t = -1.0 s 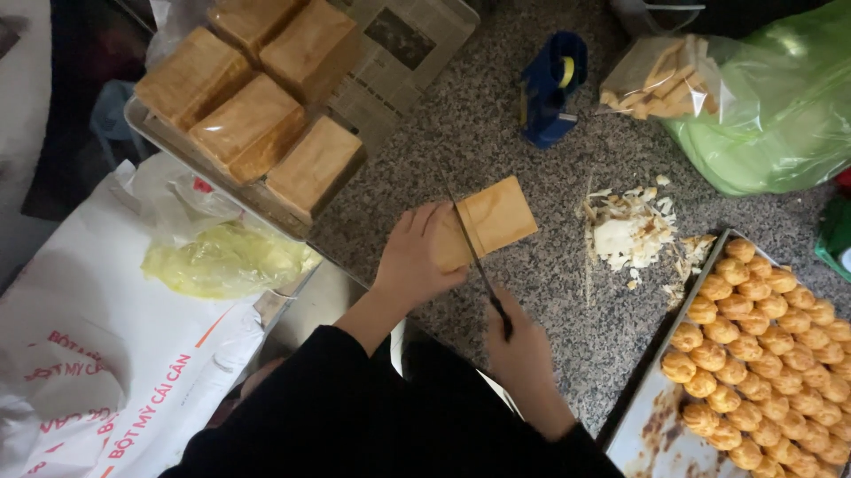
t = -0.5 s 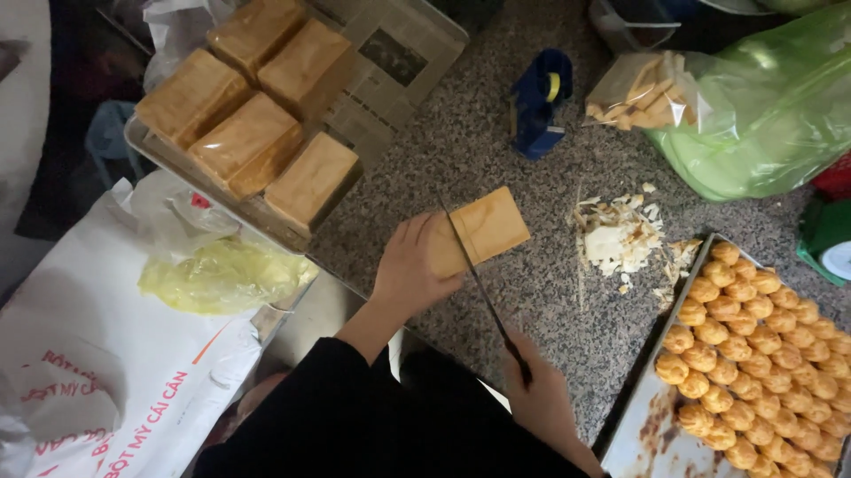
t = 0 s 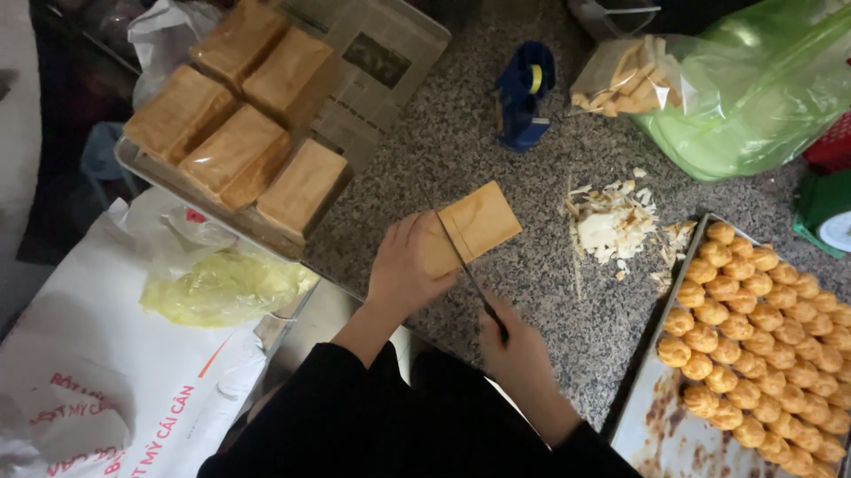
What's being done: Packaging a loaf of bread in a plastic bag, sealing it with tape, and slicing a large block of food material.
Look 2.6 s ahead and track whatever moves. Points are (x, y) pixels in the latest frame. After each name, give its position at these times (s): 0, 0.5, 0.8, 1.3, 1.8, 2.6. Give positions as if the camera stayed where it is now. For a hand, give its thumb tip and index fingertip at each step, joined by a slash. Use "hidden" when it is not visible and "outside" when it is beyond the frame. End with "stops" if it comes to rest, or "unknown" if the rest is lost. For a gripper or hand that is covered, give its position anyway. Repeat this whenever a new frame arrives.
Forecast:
black-handled knife: (472, 279) (463, 264) (485, 307) (488, 317) (485, 311) (497, 332)
left hand: (454, 270)/(433, 214) (454, 273)/(432, 217) (454, 268)/(434, 213) (454, 268)/(436, 213) (456, 268)/(439, 214) (453, 279)/(404, 213)
right hand: (487, 319)/(483, 291) (480, 307)/(477, 281) (509, 366)/(506, 330) (504, 353)/(497, 320) (491, 328)/(488, 303) (502, 355)/(500, 324)

